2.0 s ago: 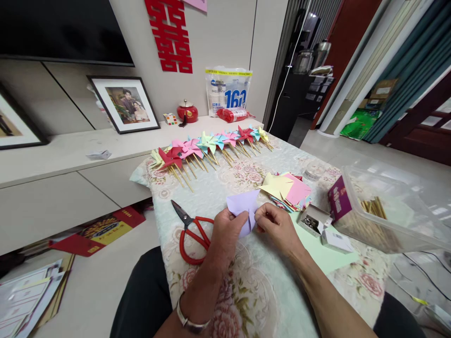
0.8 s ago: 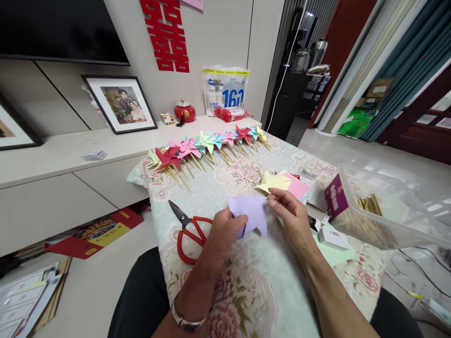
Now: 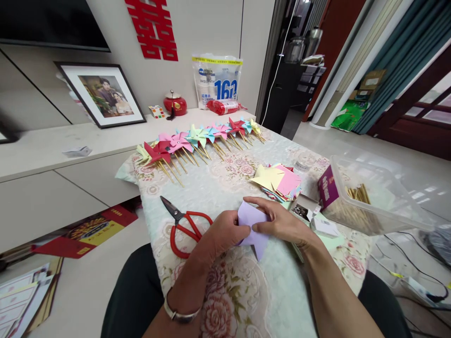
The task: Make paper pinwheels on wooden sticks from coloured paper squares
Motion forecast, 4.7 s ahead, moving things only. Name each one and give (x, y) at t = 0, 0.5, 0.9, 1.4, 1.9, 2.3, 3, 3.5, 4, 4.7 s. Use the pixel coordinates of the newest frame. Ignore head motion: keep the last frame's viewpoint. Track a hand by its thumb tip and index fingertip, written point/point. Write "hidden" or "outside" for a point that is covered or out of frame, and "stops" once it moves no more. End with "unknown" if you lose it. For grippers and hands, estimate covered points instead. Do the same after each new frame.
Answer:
purple paper pinwheel: (253, 226) (252, 219) (251, 206) (243, 205) (238, 206) (237, 206) (237, 208) (238, 209) stops
left hand: (247, 232)/(249, 226) (249, 211)/(251, 218) (252, 207)/(253, 204) (247, 207)/(247, 202) (239, 205)/(240, 200) (238, 206)/(239, 203) (242, 209)/(242, 206) (246, 211)/(244, 207) (245, 212)/(244, 206) (244, 214)/(244, 211)
right hand: (256, 229)/(242, 199) (257, 221)/(245, 195) (254, 206)/(251, 186) (246, 205)/(247, 189) (255, 201)/(255, 189) (250, 210)/(243, 211) (247, 216)/(251, 221) (252, 215)/(253, 219) (251, 216)/(254, 220) (248, 213)/(253, 217)

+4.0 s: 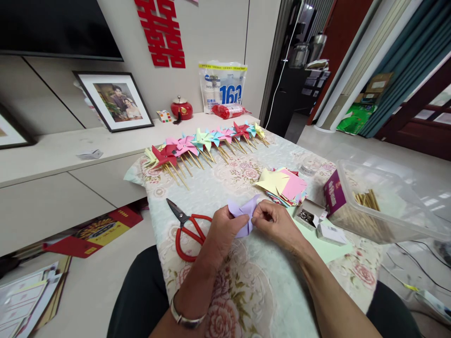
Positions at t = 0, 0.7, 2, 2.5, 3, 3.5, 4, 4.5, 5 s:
purple paper pinwheel: (245, 214) (244, 215) (256, 234) (258, 216) (250, 211) (247, 213) (243, 212) (238, 209) (237, 209)
left hand: (250, 216)/(249, 211) (249, 218)/(249, 215) (251, 239)/(255, 236) (252, 209)/(253, 213) (257, 212)/(256, 203) (253, 213)/(254, 206) (245, 211)/(246, 206) (238, 208)/(239, 203) (239, 208)/(238, 204)
right hand: (256, 220)/(259, 224) (253, 217)/(258, 222) (265, 237)/(244, 208) (262, 217)/(257, 191) (253, 212)/(253, 191) (249, 213)/(249, 199) (256, 209)/(256, 195) (257, 215)/(250, 209) (255, 218)/(246, 212)

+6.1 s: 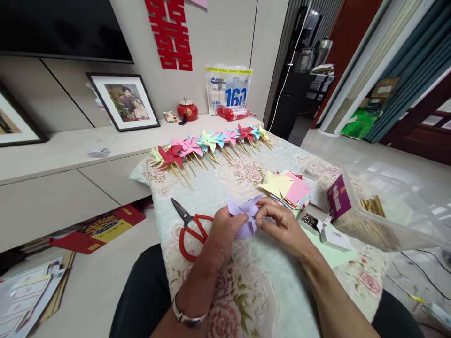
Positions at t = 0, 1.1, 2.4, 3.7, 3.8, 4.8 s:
purple paper pinwheel: (245, 216) (246, 216) (246, 215) (251, 204) (252, 195) (260, 207)
left hand: (251, 216)/(252, 215) (253, 219)/(254, 214) (251, 217)/(251, 216) (252, 205)/(247, 205) (253, 198)/(250, 198) (263, 206)/(259, 206)
right hand: (258, 222)/(258, 226) (261, 221)/(259, 224) (257, 217)/(260, 222) (305, 215)/(302, 217) (305, 215)/(302, 218) (310, 216)/(306, 219)

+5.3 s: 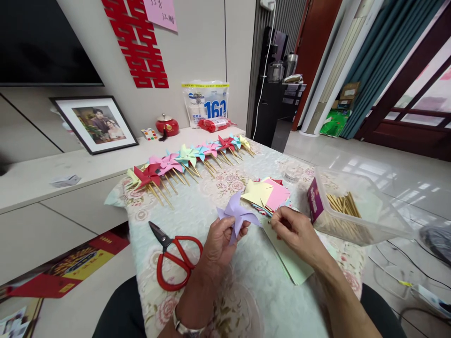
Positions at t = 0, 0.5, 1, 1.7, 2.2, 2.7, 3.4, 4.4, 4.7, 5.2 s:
purple paper pinwheel: (237, 215) (246, 220) (250, 223) (250, 223) (250, 222) (247, 220) (246, 224) stops
right hand: (275, 221)/(277, 229) (268, 220)/(269, 227) (267, 226)/(267, 230) (266, 225)/(269, 231) (265, 223)/(259, 225) (265, 221)/(266, 228) (257, 228)/(256, 234) (255, 228)/(258, 235) (256, 228)/(259, 236) (255, 228)/(262, 229)

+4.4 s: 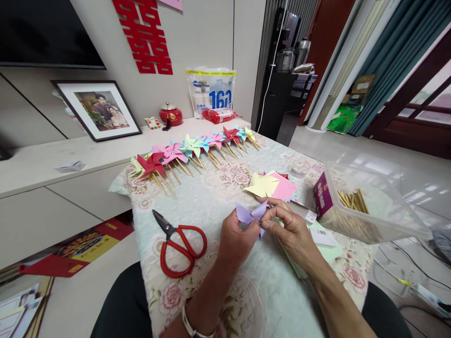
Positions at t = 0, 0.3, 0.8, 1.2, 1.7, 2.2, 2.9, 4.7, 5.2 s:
right hand: (261, 221)/(264, 228) (262, 220)/(265, 229) (261, 220)/(268, 222) (262, 221)/(271, 223) (263, 219)/(272, 221) (264, 219)/(272, 223) (265, 220)/(273, 223) (264, 219)/(273, 220) (263, 220)/(272, 218)

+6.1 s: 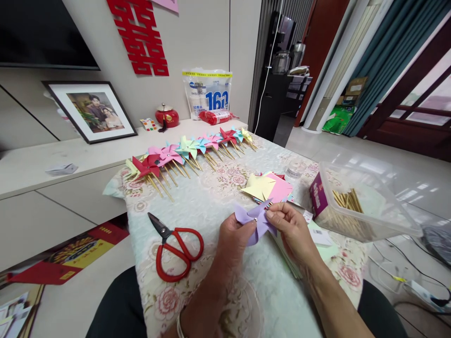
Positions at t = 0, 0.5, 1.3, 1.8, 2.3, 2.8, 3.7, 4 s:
purple paper pinwheel: (255, 220) (258, 224) (243, 213) (241, 212) (242, 212) (236, 205) (250, 218) (252, 220)
left hand: (260, 221)/(258, 214) (265, 225)/(263, 219) (246, 214)/(243, 211) (245, 212)/(240, 211) (244, 213)/(241, 210) (241, 209)/(234, 207) (258, 219)/(254, 213) (257, 224)/(253, 221)
right hand: (266, 212)/(269, 211) (260, 225)/(263, 199) (313, 197)/(315, 185) (341, 200)/(341, 200) (347, 198)/(351, 203) (282, 220)/(291, 215) (253, 221)/(255, 219) (253, 222)/(259, 224)

